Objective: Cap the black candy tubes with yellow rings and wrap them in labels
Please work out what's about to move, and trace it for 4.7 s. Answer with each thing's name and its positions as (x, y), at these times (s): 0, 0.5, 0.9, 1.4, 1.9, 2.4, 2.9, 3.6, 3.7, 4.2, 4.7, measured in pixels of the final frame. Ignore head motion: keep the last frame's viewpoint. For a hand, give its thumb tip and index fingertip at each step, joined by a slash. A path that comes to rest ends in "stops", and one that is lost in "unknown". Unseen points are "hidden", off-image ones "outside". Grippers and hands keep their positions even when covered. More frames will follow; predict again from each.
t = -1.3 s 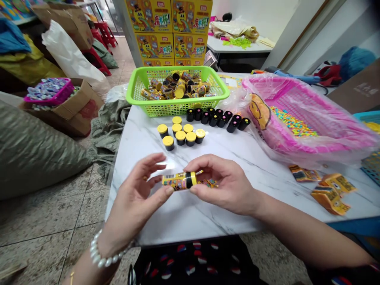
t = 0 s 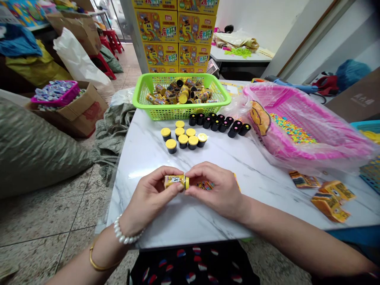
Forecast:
black candy tube with yellow cap: (179, 183) (196, 170) (193, 176) (188, 162) (187, 163) (192, 170) (196, 158) (194, 162) (197, 150) hidden hidden
yellow printed label sleeve: (175, 182) (192, 168) (190, 174) (184, 161) (185, 163) (190, 169) (199, 158) (194, 162) (196, 150) hidden hidden
left hand: (184, 183)/(183, 177) (198, 160)/(196, 170) (193, 159)/(193, 170) (190, 158)/(189, 164) (196, 170)/(192, 160) (199, 168)/(195, 168) (184, 161)/(190, 151) (171, 148)/(176, 143) (161, 139)/(162, 138) (187, 169)/(185, 174) (195, 180)/(195, 177)
right hand: (187, 190)/(186, 180) (203, 173)/(204, 168) (196, 177)/(198, 173) (196, 176)/(198, 159) (196, 172)/(197, 163) (197, 169)/(197, 164) (199, 168)/(195, 154) (196, 168)/(193, 158) (196, 151)/(196, 146) (199, 172)/(198, 169) (208, 175)/(201, 174)

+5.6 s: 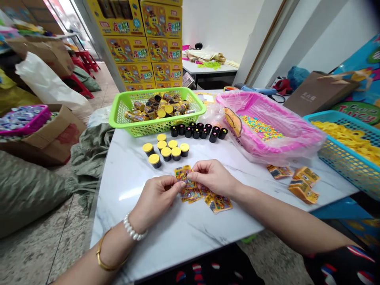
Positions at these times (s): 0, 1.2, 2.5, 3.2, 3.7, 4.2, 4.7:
yellow printed label sleeve: (183, 174) (184, 181) (151, 195) (153, 197) (141, 208) (146, 213) (133, 186)
left hand: (187, 183)/(181, 194) (177, 183)/(176, 186) (154, 205)/(153, 204) (144, 215)/(138, 209) (134, 226)/(133, 216) (147, 218)/(147, 216) (128, 187)/(134, 185)
right hand: (186, 177)/(193, 182) (188, 175)/(192, 183) (156, 195)/(164, 194) (159, 196)/(168, 200) (150, 207)/(158, 214) (150, 216)/(163, 217) (145, 166)/(156, 155)

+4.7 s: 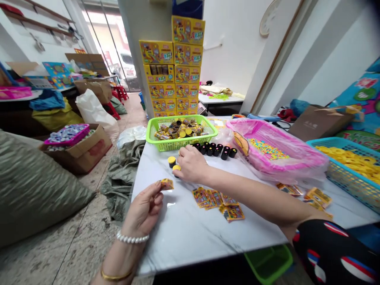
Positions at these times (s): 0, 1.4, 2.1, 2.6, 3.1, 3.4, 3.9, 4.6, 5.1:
black candy tube with yellow cap: (177, 169) (176, 174) (175, 180) (182, 194) (185, 199) (185, 201) (180, 194) hidden hidden
yellow printed label sleeve: (166, 184) (165, 185) (169, 181) (176, 193) (183, 196) (182, 197) (175, 191) hidden hidden
left hand: (164, 184)/(166, 185) (162, 186)/(164, 183) (166, 185)/(161, 176) (184, 196)/(183, 190) (189, 195)/(189, 192) (191, 197)/(191, 196) (182, 193)/(181, 195) (184, 196)/(182, 197) (196, 195)/(192, 188)
right hand: (173, 172)/(180, 165) (178, 169)/(178, 172) (175, 184)/(176, 174) (188, 197)/(185, 189) (190, 199)/(190, 194) (193, 200)/(185, 189) (188, 195)/(175, 184) (192, 145)/(193, 148) (203, 190)/(201, 190)

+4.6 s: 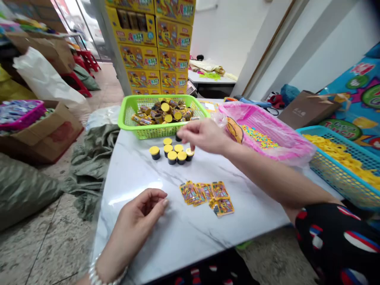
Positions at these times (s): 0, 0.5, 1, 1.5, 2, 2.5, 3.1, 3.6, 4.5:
black candy tube with yellow cap: (182, 158) (182, 158) (182, 158) (182, 158) (181, 161) (175, 174) (177, 175) (175, 182) (173, 157)
yellow printed label sleeve: (188, 192) (189, 192) (184, 187) (179, 190) (168, 188) (164, 183) (164, 182) (169, 184) (172, 157)
left hand: (168, 200)/(166, 199) (184, 196)/(179, 186) (177, 189)/(175, 192) (181, 193)/(178, 194) (167, 185)/(166, 191) (162, 183)/(162, 184) (165, 182)/(165, 182) (172, 191)/(167, 174) (174, 188)/(176, 191)
right hand: (179, 135)/(180, 139) (192, 187)/(189, 187) (183, 185)/(190, 190) (183, 189)/(186, 196) (180, 163)/(184, 157) (181, 173)/(179, 167) (181, 172)/(184, 171) (180, 192)/(176, 175) (176, 153)/(174, 148)

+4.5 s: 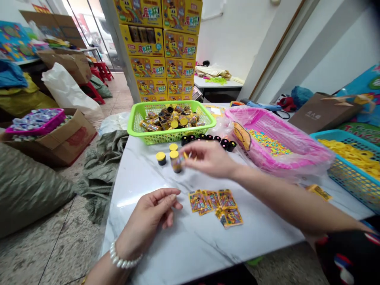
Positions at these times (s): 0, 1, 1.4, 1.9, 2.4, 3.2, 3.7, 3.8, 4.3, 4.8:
black candy tube with yellow cap: (195, 160) (195, 160) (195, 160) (195, 160) (195, 160) (195, 160) (195, 160) (195, 160) (195, 160) (194, 174)
yellow printed label sleeve: (196, 201) (188, 190) (183, 188) (185, 192) (184, 194) (185, 195) (185, 195) (184, 195) (175, 194) (176, 190)
left hand: (179, 195)/(181, 197) (189, 196)/(185, 200) (176, 193)/(173, 189) (177, 196)/(176, 193) (179, 198)/(173, 195) (180, 202)/(181, 197) (177, 202)/(175, 200) (176, 202)/(174, 197) (178, 196)/(174, 202) (171, 192)/(172, 192)
right hand: (181, 159)/(179, 154) (190, 195)/(189, 183) (181, 189)/(189, 194) (185, 191)/(188, 199) (184, 196)/(187, 198) (184, 197)/(185, 200) (183, 194)/(188, 201) (183, 194)/(188, 200) (190, 175)/(192, 167) (199, 170)/(193, 164)

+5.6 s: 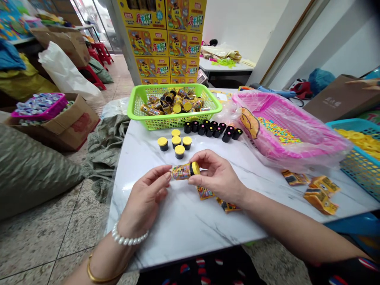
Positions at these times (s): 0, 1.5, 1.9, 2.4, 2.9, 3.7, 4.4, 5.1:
black candy tube with yellow cap: (188, 170) (183, 186) (183, 184) (186, 187) (183, 158) hidden hidden hidden
yellow printed label sleeve: (181, 172) (179, 187) (180, 184) (182, 187) (181, 159) hidden hidden hidden
yellow printed label sleeve: (203, 192) (203, 192) (203, 192) (203, 192) (203, 192) (204, 187) (194, 176) (186, 182)
left hand: (174, 174)/(173, 169) (185, 191)/(188, 180) (185, 189)/(184, 179) (187, 184)/(189, 181) (174, 171)/(175, 169) (203, 191)/(199, 185) (184, 178)/(183, 184) (185, 181)/(184, 185)
right hand: (189, 182)/(193, 166) (186, 189)/(188, 184) (190, 191)/(189, 182) (193, 186)/(190, 180) (187, 160)/(183, 151) (203, 183)/(201, 184) (192, 171)/(194, 181) (188, 179)/(192, 186)

